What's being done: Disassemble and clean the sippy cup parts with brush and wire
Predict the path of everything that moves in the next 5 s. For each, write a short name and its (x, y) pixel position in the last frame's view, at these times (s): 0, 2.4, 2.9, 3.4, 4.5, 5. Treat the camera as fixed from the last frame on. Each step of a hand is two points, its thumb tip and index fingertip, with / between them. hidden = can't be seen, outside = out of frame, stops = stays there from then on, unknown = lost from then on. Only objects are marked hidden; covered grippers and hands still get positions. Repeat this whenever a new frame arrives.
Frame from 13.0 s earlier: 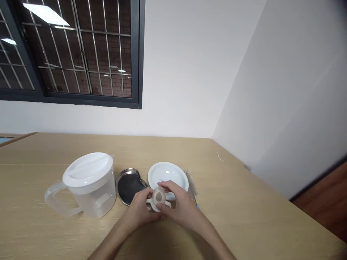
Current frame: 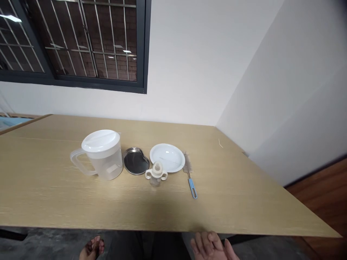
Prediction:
clear plastic dome cap: (157, 167) (157, 167) (157, 167) (157, 167) (157, 171) (153, 175)
clear silicone nipple with straw: (157, 168) (157, 168) (157, 168) (157, 168) (157, 171) (153, 175)

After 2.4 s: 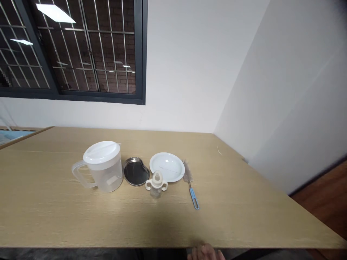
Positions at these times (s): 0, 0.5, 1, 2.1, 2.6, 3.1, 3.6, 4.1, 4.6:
clear sippy cup body with white handles: (156, 189) (156, 189) (156, 189) (151, 189) stops
clear plastic dome cap: (157, 177) (157, 177) (157, 177) (158, 181) (153, 185) (153, 189) (156, 185) (156, 181) (154, 185)
white screw collar ring: (157, 182) (157, 182) (157, 182) (156, 184) (153, 187) (153, 190) (155, 187) (155, 183) (154, 187)
clear silicone nipple with straw: (157, 178) (157, 178) (157, 178) (158, 181) (153, 185) (153, 189) (156, 186) (156, 181) (154, 185)

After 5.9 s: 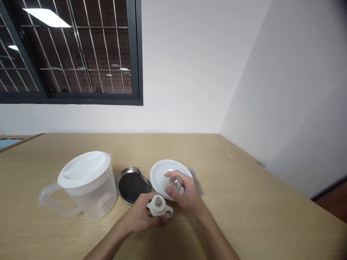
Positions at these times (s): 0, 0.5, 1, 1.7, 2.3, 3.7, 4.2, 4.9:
white screw collar ring: (158, 205) (158, 206) (158, 205) (156, 202) (157, 201) (154, 203) (155, 202) (159, 188)
clear silicone nipple with straw: (158, 201) (158, 202) (158, 201) (156, 199) (158, 198) (154, 198) (155, 199) (160, 181)
left hand: (164, 221)/(166, 209) (164, 220)/(166, 209) (164, 221)/(166, 209) (161, 220)/(164, 204) (157, 218)/(158, 205) (155, 224)/(159, 205) (156, 223)/(161, 202) (160, 230)/(161, 199)
right hand: (166, 187)/(165, 178) (169, 182)/(169, 171) (166, 185)/(168, 182) (156, 219)/(159, 195) (155, 215)/(158, 200) (159, 219)/(156, 180) (155, 222)/(148, 184) (159, 192)/(158, 174)

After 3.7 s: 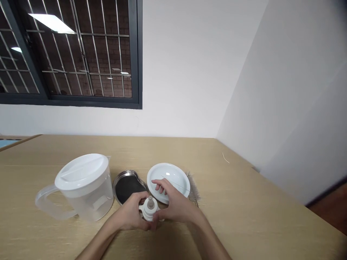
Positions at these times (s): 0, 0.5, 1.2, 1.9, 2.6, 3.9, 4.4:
white screw collar ring: (150, 207) (151, 206) (155, 191) (154, 195) (156, 188) (182, 167) (182, 167)
clear silicone nipple with straw: (150, 202) (151, 203) (157, 185) (156, 190) (157, 181) (160, 171) (162, 182)
left hand: (151, 228)/(155, 209) (151, 227)/(157, 206) (155, 234)/(157, 203) (156, 204)/(154, 201) (156, 202)/(156, 206) (161, 177)/(160, 178) (164, 191)/(165, 186)
right hand: (154, 223)/(152, 184) (150, 226)/(145, 187) (155, 195)/(155, 178) (152, 206)/(156, 177) (157, 190)/(159, 176) (186, 163)/(182, 164) (188, 163)/(183, 164)

